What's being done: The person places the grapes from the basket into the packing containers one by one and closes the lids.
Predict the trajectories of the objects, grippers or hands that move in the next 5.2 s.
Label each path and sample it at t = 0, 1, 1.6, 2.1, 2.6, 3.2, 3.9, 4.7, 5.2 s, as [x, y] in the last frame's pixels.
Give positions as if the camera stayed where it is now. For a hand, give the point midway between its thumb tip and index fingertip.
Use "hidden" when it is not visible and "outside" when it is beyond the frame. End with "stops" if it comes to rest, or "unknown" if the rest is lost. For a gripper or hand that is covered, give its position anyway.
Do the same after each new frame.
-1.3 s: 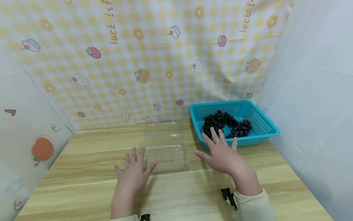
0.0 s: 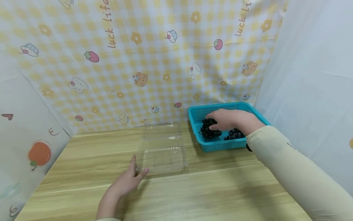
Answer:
right hand: [205, 124] [212, 131] [218, 138] [214, 134] [211, 125] [205, 126] [203, 127] [204, 132] [206, 129]

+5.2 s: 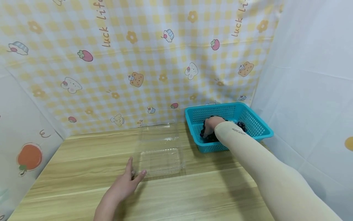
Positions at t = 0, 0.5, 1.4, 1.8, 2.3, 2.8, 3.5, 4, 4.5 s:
large bunch of black grapes: [213, 130] [213, 130] [214, 130] [214, 129] [214, 129] [215, 129] [210, 124] [210, 122] [209, 115]
right hand: [203, 130] [204, 130] [207, 135] [207, 136] [207, 136] [206, 129] [200, 119] [202, 117] [202, 109]

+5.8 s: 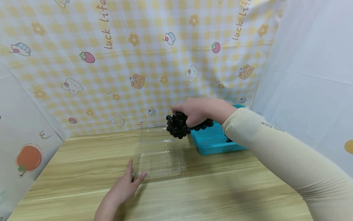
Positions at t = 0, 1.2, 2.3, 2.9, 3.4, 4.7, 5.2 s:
large bunch of black grapes: [186, 124] [156, 148] [156, 152] [156, 152] [156, 154] stops
right hand: [180, 117] [151, 144] [154, 146] [155, 148] [155, 151] [142, 153] [142, 152]

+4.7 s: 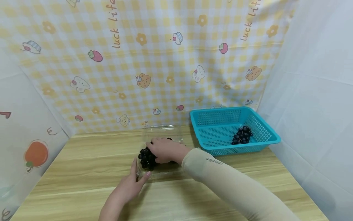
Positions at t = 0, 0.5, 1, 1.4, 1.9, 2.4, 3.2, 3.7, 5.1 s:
right hand: [147, 153] [147, 151] [145, 154] [152, 151] [168, 155] [163, 155] [164, 142] [178, 130] [233, 136]

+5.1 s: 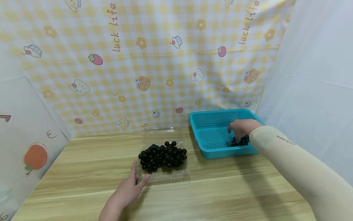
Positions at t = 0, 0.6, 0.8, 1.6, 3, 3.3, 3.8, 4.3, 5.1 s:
small bunch of dark purple grapes: [241, 140] [238, 140] [238, 141] [239, 140] [239, 141] [240, 141] [239, 140] [240, 139] [233, 129]
right hand: [232, 138] [233, 143] [233, 144] [236, 141] [234, 142] [234, 142] [234, 142] [237, 133] [230, 119]

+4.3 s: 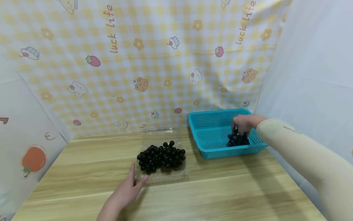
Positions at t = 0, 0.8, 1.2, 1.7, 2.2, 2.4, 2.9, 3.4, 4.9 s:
small bunch of dark purple grapes: [238, 139] [231, 128] [224, 126] [211, 131] [176, 141] [167, 152] [159, 165] [156, 167] [159, 166]
right hand: [236, 133] [228, 119] [221, 115] [212, 123] [182, 135] [170, 145] [158, 164] [157, 170] [166, 162]

